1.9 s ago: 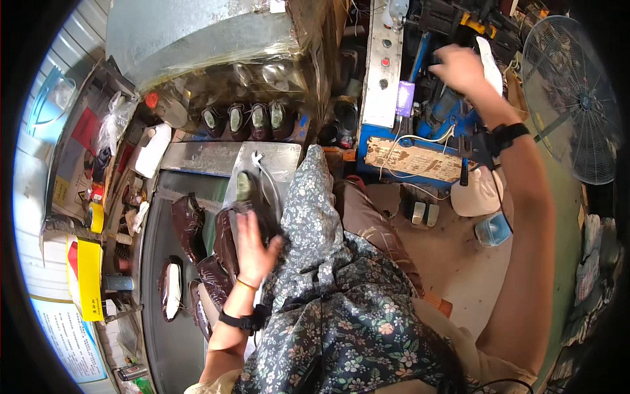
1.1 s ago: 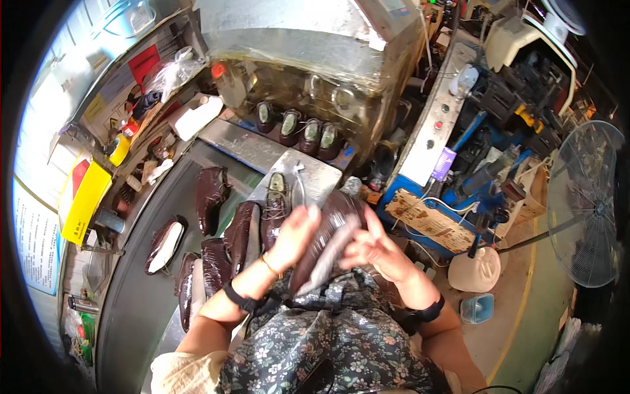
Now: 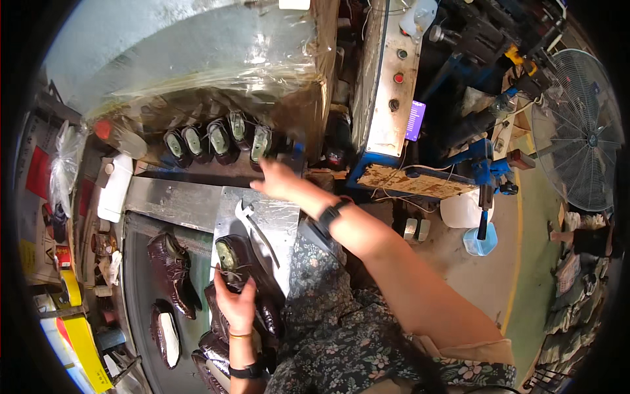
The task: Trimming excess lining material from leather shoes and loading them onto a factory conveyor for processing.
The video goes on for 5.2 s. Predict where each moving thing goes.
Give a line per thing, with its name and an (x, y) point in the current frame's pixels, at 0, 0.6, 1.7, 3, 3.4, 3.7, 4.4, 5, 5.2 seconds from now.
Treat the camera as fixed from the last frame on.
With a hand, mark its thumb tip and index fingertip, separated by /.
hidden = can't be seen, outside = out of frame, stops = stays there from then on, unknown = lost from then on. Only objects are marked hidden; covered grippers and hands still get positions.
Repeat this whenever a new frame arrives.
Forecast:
brown leather shoe: (248, 281) (529, 125) (531, 116) (562, 157) stops
brown leather shoe: (172, 271) (172, 271) (172, 271) (175, 282) (324, 318) (333, 308) (331, 296) (330, 304) (333, 295)
left hand: (248, 283)/(220, 268) (324, 335)/(313, 308) unknown
right hand: (250, 195)/(260, 161) (520, 167)/(528, 132) (522, 122)/(523, 102) (439, 156)/(437, 135) (304, 293)/(294, 260) (317, 288)/(307, 262) (339, 278)/(337, 279) (334, 283)/(325, 285) (330, 279)/(342, 274)

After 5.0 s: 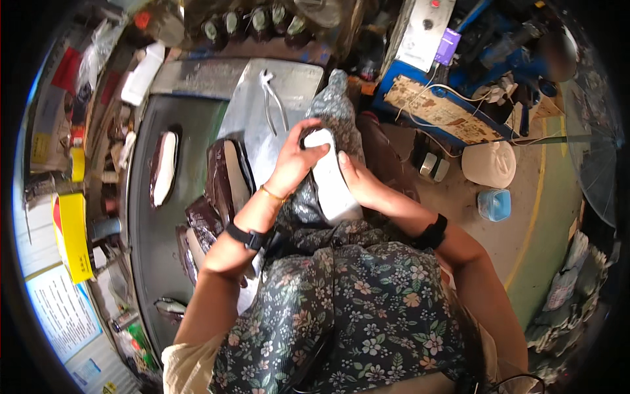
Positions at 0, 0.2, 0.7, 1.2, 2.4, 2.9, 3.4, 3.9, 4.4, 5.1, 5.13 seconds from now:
brown leather shoe: (331, 177) (335, 171) (314, 171) (322, 188) (342, 203) (346, 192) (348, 182) (351, 195) (360, 191) (259, 145) (255, 139)
metal lasting pliers: (272, 98) (272, 98) (272, 98) (272, 98) (376, 197) (357, 196) (352, 194) (356, 206) (380, 190) (313, 87) (304, 85)
left hand: (327, 148)/(322, 124) (330, 136)/(323, 114) (301, 146)/(293, 149) (323, 223)/(310, 161) (337, 221)/(338, 191) (338, 220)/(335, 185) (330, 207)/(329, 183) (334, 194)/(338, 183) (349, 210)/(346, 177) (285, 201)/(284, 175) (288, 201)/(287, 177)
right hand: (340, 155)/(331, 164) (336, 153)/(349, 157) (313, 157)/(328, 141) (333, 81)/(342, 80) (389, 215)/(391, 211) (379, 214)/(376, 221) (367, 213)/(382, 210) (367, 220)/(373, 212) (381, 221)/(388, 216) (318, 113)/(323, 102) (311, 112)/(315, 100)

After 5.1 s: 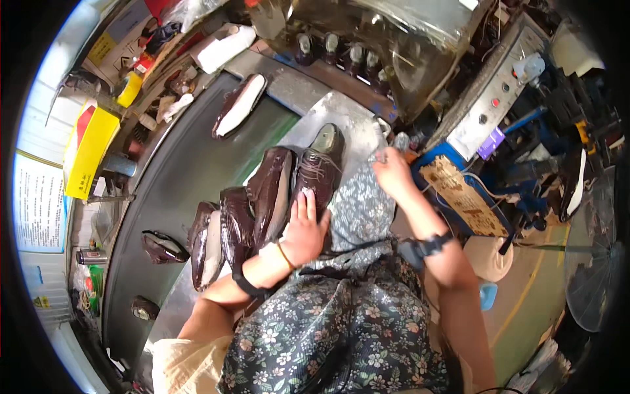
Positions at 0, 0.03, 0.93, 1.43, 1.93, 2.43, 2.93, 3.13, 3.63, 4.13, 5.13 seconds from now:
brown leather shoe: (573, 183) (573, 183) (569, 161) (371, 237) (366, 98) (350, 84) stops
brown leather shoe: (319, 169) (317, 163) (321, 170) (321, 170) (317, 162) (476, 147) (577, 175) (579, 170) (579, 164) (577, 143) (587, 168)
brown leather shoe: (239, 106) (239, 106) (239, 106) (239, 106) (239, 106) (239, 106) (239, 106) (239, 106) (239, 106) (247, 93) (376, 229)
metal lasting pliers: (380, 141) (372, 135) (338, 135) stops
left hand: (318, 226)/(327, 204) (320, 227)/(328, 206) (380, 246)/(390, 231) (374, 225)/(362, 199) (327, 160)/(301, 135) (381, 202)/(380, 161) (326, 212)/(328, 199) (352, 220)/(355, 207) (337, 212)/(340, 198) (237, 120)/(219, 115) (383, 207)/(376, 164)
right hand: (375, 163)/(381, 156) (368, 160)/(374, 151) (550, 188)/(573, 176) (414, 232)/(396, 203) (371, 116)/(383, 101) (465, 192)/(484, 150) (565, 177)/(575, 161) (555, 173)/(571, 157) (558, 171)/(573, 153) (572, 156)/(580, 140) (374, 186)/(374, 169)

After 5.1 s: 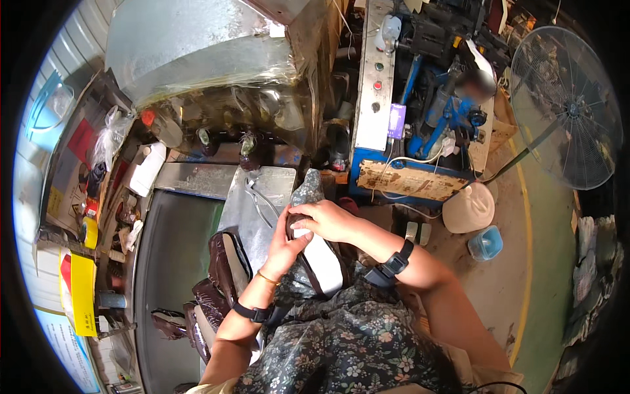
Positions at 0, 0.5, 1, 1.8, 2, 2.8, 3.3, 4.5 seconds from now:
brown leather shoe: (478, 67) (478, 67) (478, 67) (478, 67) (478, 67) (478, 67) (475, 81) (213, 152)
brown leather shoe: (316, 256) (320, 245) (319, 252) (313, 249) (316, 251) (290, 244) (246, 233) (244, 224)
left hand: (313, 235)/(293, 205) (306, 219)/(303, 201) (303, 226)/(294, 210) (297, 246)/(282, 233) (277, 213)/(297, 221) (292, 257)/(266, 239) (286, 274)/(280, 256) (265, 231)/(231, 219)
right hand: (296, 223)/(291, 210) (337, 228)/(329, 230) (313, 235)/(324, 230) (318, 241)/(317, 222) (322, 205)/(315, 223) (296, 176)/(292, 174) (467, 105)/(482, 86) (224, 179)/(229, 170)

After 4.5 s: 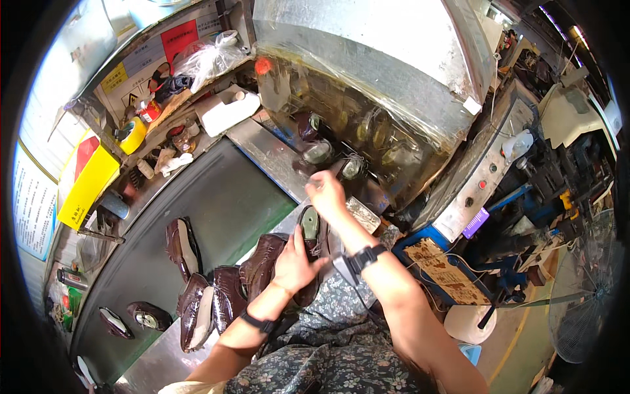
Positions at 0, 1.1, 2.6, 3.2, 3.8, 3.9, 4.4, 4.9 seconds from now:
brown leather shoe: (310, 246) (566, 243) (547, 275) stops
brown leather shoe: (183, 246) (183, 246) (231, 214) (347, 324) (362, 313) (359, 317) (362, 310) (345, 311)
left hand: (322, 261)/(296, 229) (343, 322)/(349, 304) (231, 214)/(234, 211) (377, 300)/(369, 258) (370, 277)/(375, 259) (365, 284)/(370, 267) (368, 279)/(371, 262) (341, 268)/(332, 273)
right hand: (312, 186)/(320, 179) (552, 261)/(566, 237) (479, 235)/(481, 219) (372, 286)/(370, 266) (391, 292)/(377, 290) (389, 290)/(366, 292) (369, 288)/(376, 293) (349, 293)/(353, 280)

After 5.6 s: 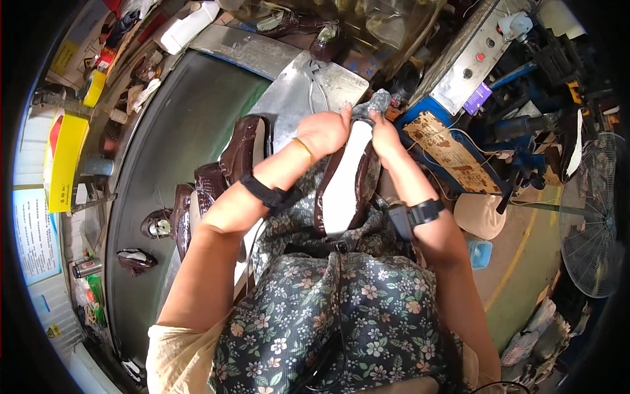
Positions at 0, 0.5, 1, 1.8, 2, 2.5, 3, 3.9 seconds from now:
brown leather shoe: (569, 146) (569, 146) (582, 145) (352, 226) (377, 197) (328, 40) stops
brown leather shoe: (345, 179) (344, 176) (296, 124) (296, 124) (296, 124) (294, 124) (530, 121) (563, 114)
left hand: (349, 108)/(334, 132) (341, 204)/(333, 166) (322, 197)/(321, 174) (370, 224)/(361, 191) (319, 153)/(302, 124) (286, 112)/(274, 97) (355, 193)/(361, 155) (247, 195)/(212, 160)
right hand: (374, 109)/(363, 121) (358, 106)/(350, 104) (573, 148)/(586, 141) (383, 224)/(375, 202) (423, 206)/(399, 189) (317, 62)/(334, 47) (510, 167)/(530, 136) (544, 123)/(560, 110)

